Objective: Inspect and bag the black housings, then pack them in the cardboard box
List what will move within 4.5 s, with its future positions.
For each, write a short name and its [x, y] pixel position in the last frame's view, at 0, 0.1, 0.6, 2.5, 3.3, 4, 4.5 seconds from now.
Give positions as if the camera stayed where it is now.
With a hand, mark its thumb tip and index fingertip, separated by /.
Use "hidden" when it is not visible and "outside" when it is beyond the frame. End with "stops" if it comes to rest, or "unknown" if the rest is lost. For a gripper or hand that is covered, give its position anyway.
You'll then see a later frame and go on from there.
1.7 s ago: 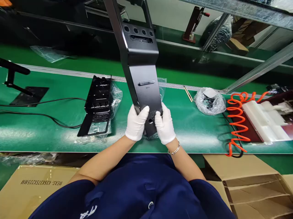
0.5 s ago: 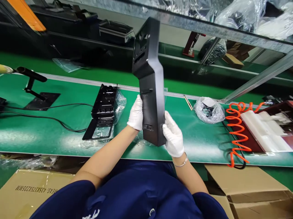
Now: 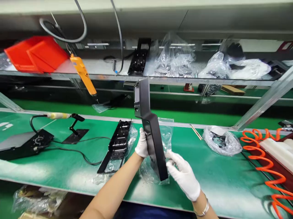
black plastic housing: [150, 128] [155, 127] [190, 148] [240, 216] [241, 209] [220, 195] [175, 160]
clear plastic bag: [163, 149] [163, 149] [163, 149] [169, 140] [165, 142] [164, 145] [166, 153]
left hand: [143, 127]/[156, 131] [147, 130]/[153, 129] [178, 153]/[166, 147] [172, 155]/[172, 154] [188, 163]/[186, 158] [191, 170]/[190, 163] [216, 198]/[218, 196]
right hand: [168, 163]/[165, 152] [184, 153]/[183, 141] [230, 149]/[237, 139] outside outside outside [201, 174]/[188, 170]

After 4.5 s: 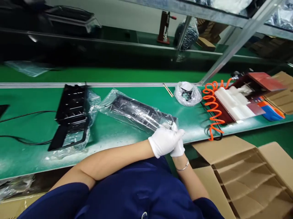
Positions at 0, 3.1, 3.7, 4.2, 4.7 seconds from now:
black plastic housing: [72, 114] [72, 114] [92, 110] [114, 101] [148, 113]
left hand: [178, 136]/[179, 134] [100, 128]/[107, 122] unknown

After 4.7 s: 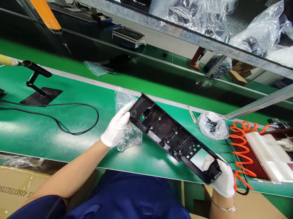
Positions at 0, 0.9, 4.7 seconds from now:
black plastic housing: [173, 137] [174, 140] [147, 131]
left hand: [129, 112]/[131, 102] [133, 116]/[135, 111] [133, 110]/[139, 103]

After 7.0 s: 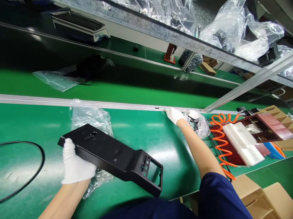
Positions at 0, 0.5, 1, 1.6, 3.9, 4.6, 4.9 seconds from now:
black plastic housing: [112, 157] [119, 158] stops
metal tweezers: hidden [166, 112] [168, 108] [172, 102] [168, 106] [165, 106] [165, 106]

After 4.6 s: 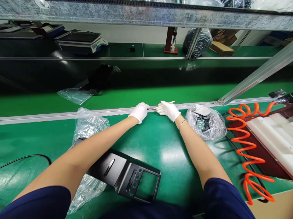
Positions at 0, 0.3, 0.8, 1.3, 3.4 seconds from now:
metal tweezers: [165, 105] [165, 104] [160, 104] [160, 104] [154, 108]
left hand: [144, 111]/[149, 108] [140, 112]/[142, 110] [138, 113]/[143, 112] [137, 114]/[143, 111] [134, 112]/[143, 112]
right hand: [160, 100]/[158, 105] [160, 100]/[158, 105] [157, 102]/[155, 104] [156, 101]/[154, 104] [148, 104]/[149, 108]

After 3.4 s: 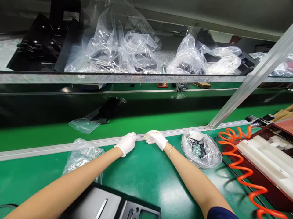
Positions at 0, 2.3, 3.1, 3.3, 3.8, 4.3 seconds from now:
right hand: [145, 131]/[146, 135] [146, 130]/[148, 132] [147, 129]/[149, 132] [146, 130]/[148, 132] [145, 131]/[148, 133] [151, 129]/[151, 130]

